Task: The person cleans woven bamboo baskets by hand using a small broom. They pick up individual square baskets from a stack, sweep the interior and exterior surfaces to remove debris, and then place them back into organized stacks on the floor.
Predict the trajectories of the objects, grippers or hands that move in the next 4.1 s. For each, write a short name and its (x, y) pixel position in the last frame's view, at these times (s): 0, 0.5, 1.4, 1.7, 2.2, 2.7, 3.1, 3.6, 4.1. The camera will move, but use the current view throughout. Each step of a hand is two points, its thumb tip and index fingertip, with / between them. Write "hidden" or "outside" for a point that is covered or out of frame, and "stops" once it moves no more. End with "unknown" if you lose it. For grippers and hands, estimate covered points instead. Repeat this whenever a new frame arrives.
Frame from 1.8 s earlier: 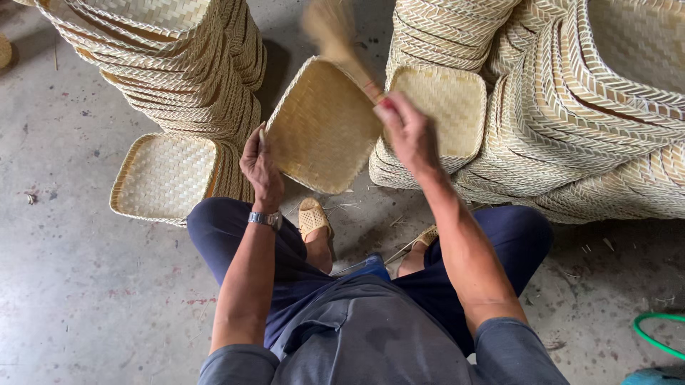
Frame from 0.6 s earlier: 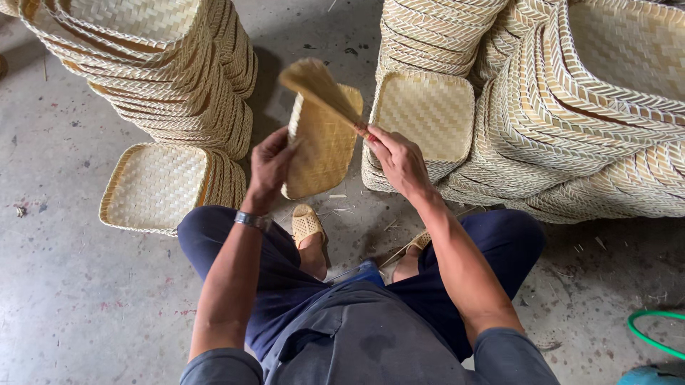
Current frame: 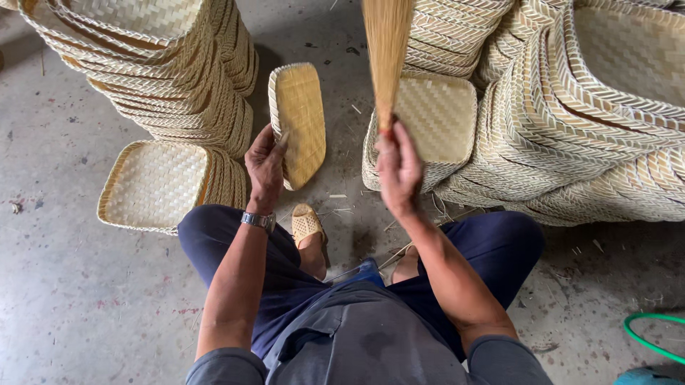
small straw hand broom: (386, 70) (344, 227) (351, 230) (350, 232) (392, 207) (350, 196) (324, 185) (324, 170) (317, 181)
square woven bamboo basket: (299, 124) (379, 101) (422, 120) (427, 126) stops
small blue plastic stool: (364, 272) (364, 272) (364, 272) (364, 272) (364, 272) (374, 277) (367, 271) (331, 270) (331, 288)
left hand: (285, 138)/(280, 120) (372, 153)/(390, 139) (412, 170)/(425, 163) (412, 174)/(429, 158) (358, 262)/(351, 251) (392, 285)/(371, 287) (383, 268)/(363, 280) (358, 272)/(338, 284) (346, 294)/(327, 298)
right hand: (382, 147)/(380, 132) (370, 238)/(368, 236) (368, 244)/(371, 242) (364, 244)/(365, 243) (412, 220)/(418, 222) (375, 202)/(379, 199) (354, 191)/(358, 190) (346, 193)/(352, 185) (338, 198)/(340, 195)

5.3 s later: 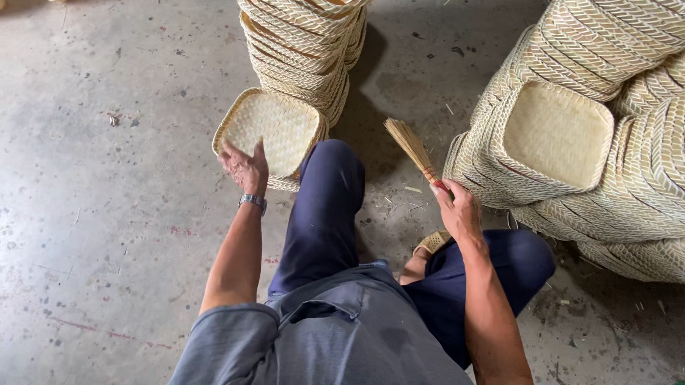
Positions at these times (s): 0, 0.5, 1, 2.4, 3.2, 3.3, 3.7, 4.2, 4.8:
small straw hand broom: (415, 154) (415, 168) (423, 170) (419, 133) (541, 101) (567, 114) (534, 131) (481, 128) (417, 133)
square woven bamboo basket: (268, 133) (269, 136) (206, 99) (425, 128) (430, 156) (432, 153) (417, 164) (430, 159) (433, 121)
left hand: (260, 144)/(223, 137) (249, 166)/(241, 166) (174, 129)/(185, 136) (387, 128)/(391, 115) (382, 128)/(387, 120) (380, 124)/(388, 119) (399, 134)/(391, 122) (411, 147)/(418, 143) (390, 121)/(403, 116)
right hand: (435, 188)/(442, 180) (434, 199)/(441, 193) (442, 202)/(450, 194) (443, 177)/(444, 164) (516, 154)/(533, 150) (518, 162)/(531, 164) (471, 178)/(483, 182) (460, 189)/(489, 173) (440, 186)/(440, 174)

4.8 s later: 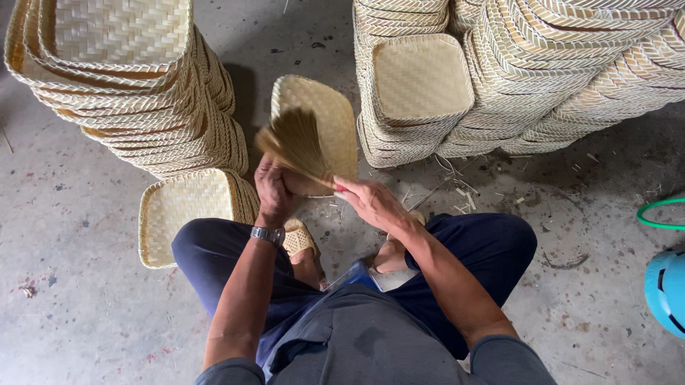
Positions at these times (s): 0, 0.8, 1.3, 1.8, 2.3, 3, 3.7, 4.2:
small straw hand broom: (303, 153) (317, 137) (371, 160) (366, 202) (366, 204) (364, 203) (358, 218) (368, 142)
square woven bamboo basket: (315, 133) (311, 134) (301, 120) (414, 60) (438, 67) (434, 75) stops
square woven bamboo basket: (116, 26) (116, 26) (116, 26) (116, 26) (116, 26) (116, 26) (134, 22) (183, 15)
left hand: (275, 156)/(285, 145) (274, 157)/(277, 146) (286, 150)/(289, 138) (403, 122)/(412, 115) (416, 120)/(428, 117) (417, 114)/(424, 90) (191, 74)/(192, 84) (253, 116)/(251, 102)
right hand: (350, 185)/(346, 174) (382, 165)/(394, 141) (395, 204)/(395, 184) (390, 222)/(390, 217) (387, 221)/(384, 214) (391, 220)/(387, 216) (387, 230)/(384, 223) (383, 186)/(383, 181)

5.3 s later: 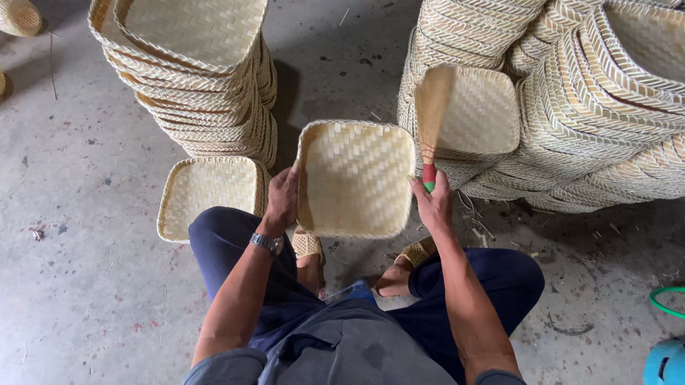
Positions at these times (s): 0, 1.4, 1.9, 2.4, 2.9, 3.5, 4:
small straw hand broom: (431, 123) (336, 134) (443, 109) (362, 148) (382, 149) (352, 152) (403, 114)
square woven bamboo basket: (355, 179) (348, 152) (352, 170) (341, 163) (335, 163) (326, 144) (327, 125)
left hand: (295, 167)/(308, 171) (305, 151)/(311, 149) (292, 146)/(301, 141) (344, 148)/(344, 154) (321, 172)/(327, 155) (305, 160)/(311, 142) (285, 146)/(289, 128)
right hand: (411, 178)/(428, 181) (364, 174)/(359, 164) (412, 166)/(424, 162) (365, 201)/(379, 193) (412, 188)/(411, 180) (385, 197)/(379, 182) (425, 157)/(426, 146)

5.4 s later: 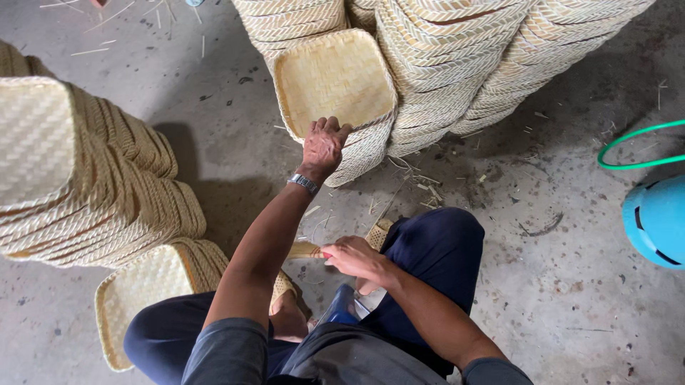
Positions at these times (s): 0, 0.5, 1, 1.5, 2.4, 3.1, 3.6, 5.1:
small straw hand broom: (305, 250) (310, 250) (302, 250) (298, 266) (258, 181) (171, 151) (272, 123) (217, 207)
square woven bamboo basket: (30, 144) (30, 144) (30, 144) (41, 148) (145, 124) (229, 155) (230, 164) (243, 198)
left hand: (340, 139)/(349, 131) (349, 135)/(355, 124) (260, 157)/(247, 132) (36, 189)/outside (19, 178)/(3, 166) (146, 213)/(130, 200) (142, 229)/(133, 217) (169, 234)/(174, 220)
right hand: (330, 258)/(329, 256) (327, 263)/(326, 255) (331, 262)/(329, 254) (328, 270)/(327, 262) (300, 214)/(297, 195) (229, 202)/(228, 194) (283, 189)/(292, 178) (273, 239)/(267, 225)

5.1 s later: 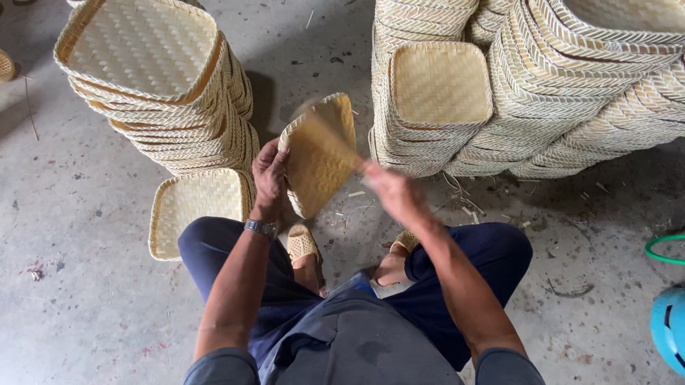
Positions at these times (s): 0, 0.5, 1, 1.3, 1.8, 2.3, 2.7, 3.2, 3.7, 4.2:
small straw hand broom: (334, 139) (361, 134) (376, 159) (354, 145) (360, 126) (374, 193) (373, 204) (373, 200) (372, 202) (378, 208)
square woven bamboo basket: (319, 155) (304, 137) (283, 126) (285, 125) (316, 142) (354, 78) (475, 76) (458, 70) stops
left hand: (286, 148)/(291, 139) (245, 146)/(254, 141) (240, 147)/(240, 143) (239, 144)/(242, 141) (289, 154)/(289, 147) (356, 145)/(358, 137) (425, 137)/(433, 134) (405, 113)/(412, 115) (406, 114)/(417, 106) (234, 76)/(210, 60)
right hand: (371, 182)/(367, 170) (391, 165)/(386, 163) (383, 184)/(382, 176) (382, 194)/(378, 178) (389, 167)/(381, 169) (400, 212)/(397, 206) (396, 221)/(395, 217) (397, 219)/(400, 217) (396, 221)/(398, 218) (404, 222)/(403, 220)

